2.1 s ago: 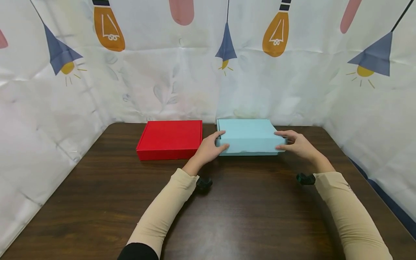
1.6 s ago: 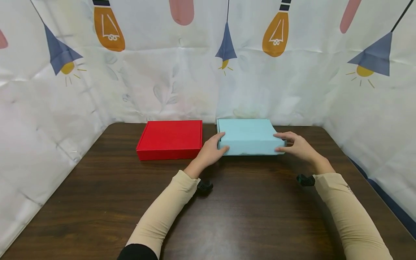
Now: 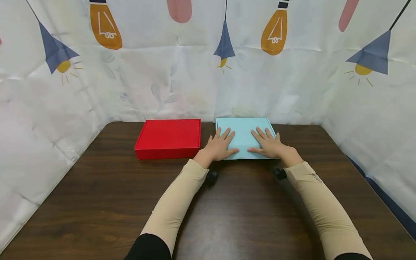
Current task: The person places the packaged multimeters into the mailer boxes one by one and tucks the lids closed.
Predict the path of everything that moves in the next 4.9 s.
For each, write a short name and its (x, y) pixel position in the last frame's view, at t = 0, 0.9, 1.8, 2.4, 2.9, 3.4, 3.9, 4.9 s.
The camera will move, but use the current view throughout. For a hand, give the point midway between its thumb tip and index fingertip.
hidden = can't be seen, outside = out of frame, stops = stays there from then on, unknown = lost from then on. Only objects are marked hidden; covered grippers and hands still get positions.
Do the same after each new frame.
right hand: (245, 140) (252, 144) (271, 152) (271, 151) (272, 150) (271, 149) (269, 147) (268, 146)

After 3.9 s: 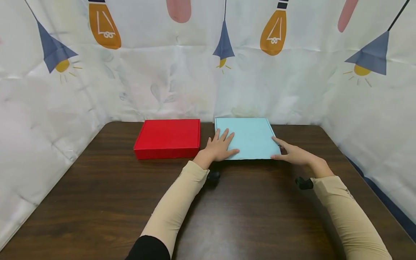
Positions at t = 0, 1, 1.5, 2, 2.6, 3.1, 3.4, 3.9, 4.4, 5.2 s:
left hand: (230, 142) (213, 151) (212, 152) (214, 153) (215, 152) (215, 151) (216, 150) (222, 149) (228, 147) (227, 145)
right hand: (268, 147) (267, 146) (267, 147) (267, 146) (268, 146) (268, 147) (267, 147) (263, 146) (258, 147) (255, 146)

